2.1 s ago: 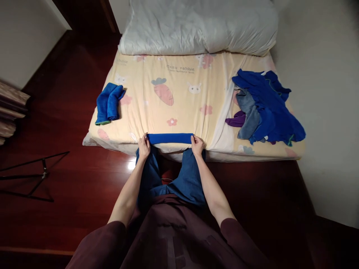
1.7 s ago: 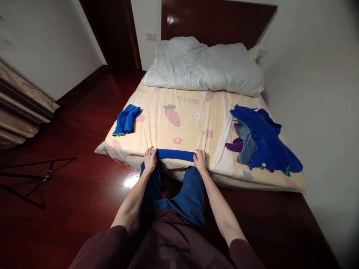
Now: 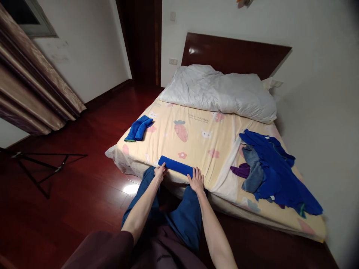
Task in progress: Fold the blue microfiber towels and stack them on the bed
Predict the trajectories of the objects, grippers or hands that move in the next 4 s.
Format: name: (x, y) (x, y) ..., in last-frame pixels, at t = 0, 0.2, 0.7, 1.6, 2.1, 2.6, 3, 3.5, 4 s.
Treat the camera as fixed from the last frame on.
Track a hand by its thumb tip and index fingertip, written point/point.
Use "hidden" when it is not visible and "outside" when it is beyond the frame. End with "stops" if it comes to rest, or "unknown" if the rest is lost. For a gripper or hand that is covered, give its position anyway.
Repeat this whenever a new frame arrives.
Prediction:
blue microfiber towel: (176, 166) (177, 165) (179, 163) (171, 146) (156, 133) (150, 127) (151, 128) (151, 128) (143, 126)
right hand: (189, 174)/(194, 168) (189, 174)/(194, 167) (188, 174)/(194, 168) (165, 145)/(167, 145) (139, 125)/(144, 125) (134, 118)/(139, 118) (136, 119)/(141, 119) (139, 119)/(143, 118) (147, 134)/(154, 128)

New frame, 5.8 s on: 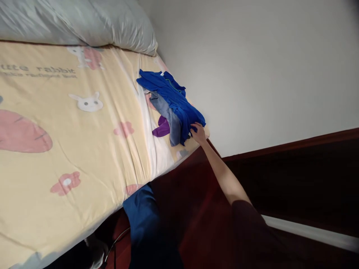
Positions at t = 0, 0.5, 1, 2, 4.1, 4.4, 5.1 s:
blue microfiber towel: (177, 102) (177, 101) (195, 109) outside outside outside (29, 199)
right hand: (191, 130)/(190, 126) (203, 121)/(202, 118) (196, 153)/(193, 136) outside (210, 173)/(202, 156) (232, 187)/(220, 167) (188, 108)/(185, 103)

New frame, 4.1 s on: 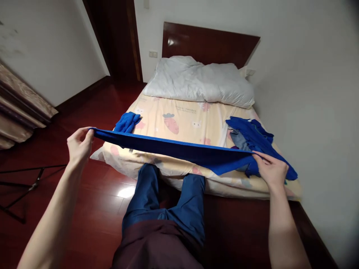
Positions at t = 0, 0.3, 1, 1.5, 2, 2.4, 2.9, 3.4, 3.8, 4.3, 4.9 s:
blue microfiber towel: (177, 150) (181, 155) (187, 133) (180, 132) (178, 146) (175, 146) (173, 149) (173, 147) (173, 145) (176, 142) (176, 142)
left hand: (93, 129)/(95, 128) (99, 133)/(100, 133) (128, 104)/(128, 107) (134, 128)/(134, 129) (132, 149)/(133, 149) (141, 138)/(141, 139) (148, 126)/(149, 125) (146, 125)/(145, 125) (147, 122)/(146, 122) (174, 136)/(175, 131) (156, 127)/(153, 121)
right hand: (254, 154)/(255, 151) (265, 164)/(266, 162) (257, 130)/(256, 128) (227, 152)/(227, 151) (221, 169)/(218, 169) (218, 154)/(216, 151) (214, 140)/(213, 139) (214, 137)/(214, 136) (216, 137)/(216, 137) (178, 137)/(179, 132) (209, 139)/(214, 136)

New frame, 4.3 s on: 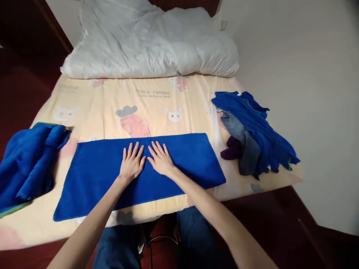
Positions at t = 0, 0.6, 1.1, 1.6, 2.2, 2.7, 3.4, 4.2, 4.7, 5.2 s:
left hand: (143, 156)/(142, 145) (103, 149)/(93, 137) (151, 170)/(147, 157) (115, 186)/(107, 173) (93, 219)/(78, 207) outside/(131, 254) (157, 208)/(157, 204) (160, 201)/(160, 216) stops
right hand: (151, 154)/(151, 144) (198, 140)/(202, 132) (153, 166)/(155, 153) (182, 168)/(184, 155) (211, 174)/(213, 163) (224, 181)/(218, 172) (222, 180)/(217, 172) (184, 140)/(179, 137) (150, 140)/(151, 140) (149, 136)/(149, 133)

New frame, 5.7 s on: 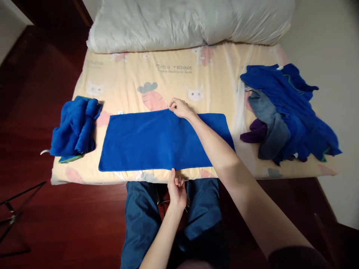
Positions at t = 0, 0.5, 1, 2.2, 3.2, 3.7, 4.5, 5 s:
blue microfiber towel: (168, 140) (173, 129) (158, 99) (175, 180) (163, 146) stops
left hand: (174, 168)/(174, 180) (156, 174)/(156, 179) unknown
right hand: (169, 108)/(169, 106) (192, 69)/(193, 69) unknown

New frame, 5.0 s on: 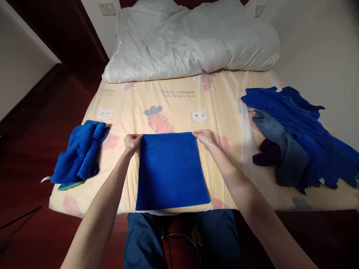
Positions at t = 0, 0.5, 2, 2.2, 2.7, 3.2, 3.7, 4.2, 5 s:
blue microfiber towel: (171, 170) (170, 167) (170, 159) (170, 159) (170, 159) (170, 159) (170, 159) (170, 159) (170, 165)
left hand: (142, 134)/(141, 137) (144, 135)/(142, 135) (163, 152)/(161, 140) (161, 164)/(160, 151) (170, 192)/(169, 175) (147, 228)/(142, 208) (137, 232)/(142, 216) (139, 202)/(149, 193) (136, 209)/(146, 197)
right hand: (190, 134)/(192, 134) (191, 133)/(191, 132) (170, 146)/(173, 136) (176, 160)/(178, 148) (175, 187)/(176, 170) (207, 213)/(206, 195) (221, 216)/(211, 201) (206, 197)/(196, 188) (210, 201)/(200, 191)

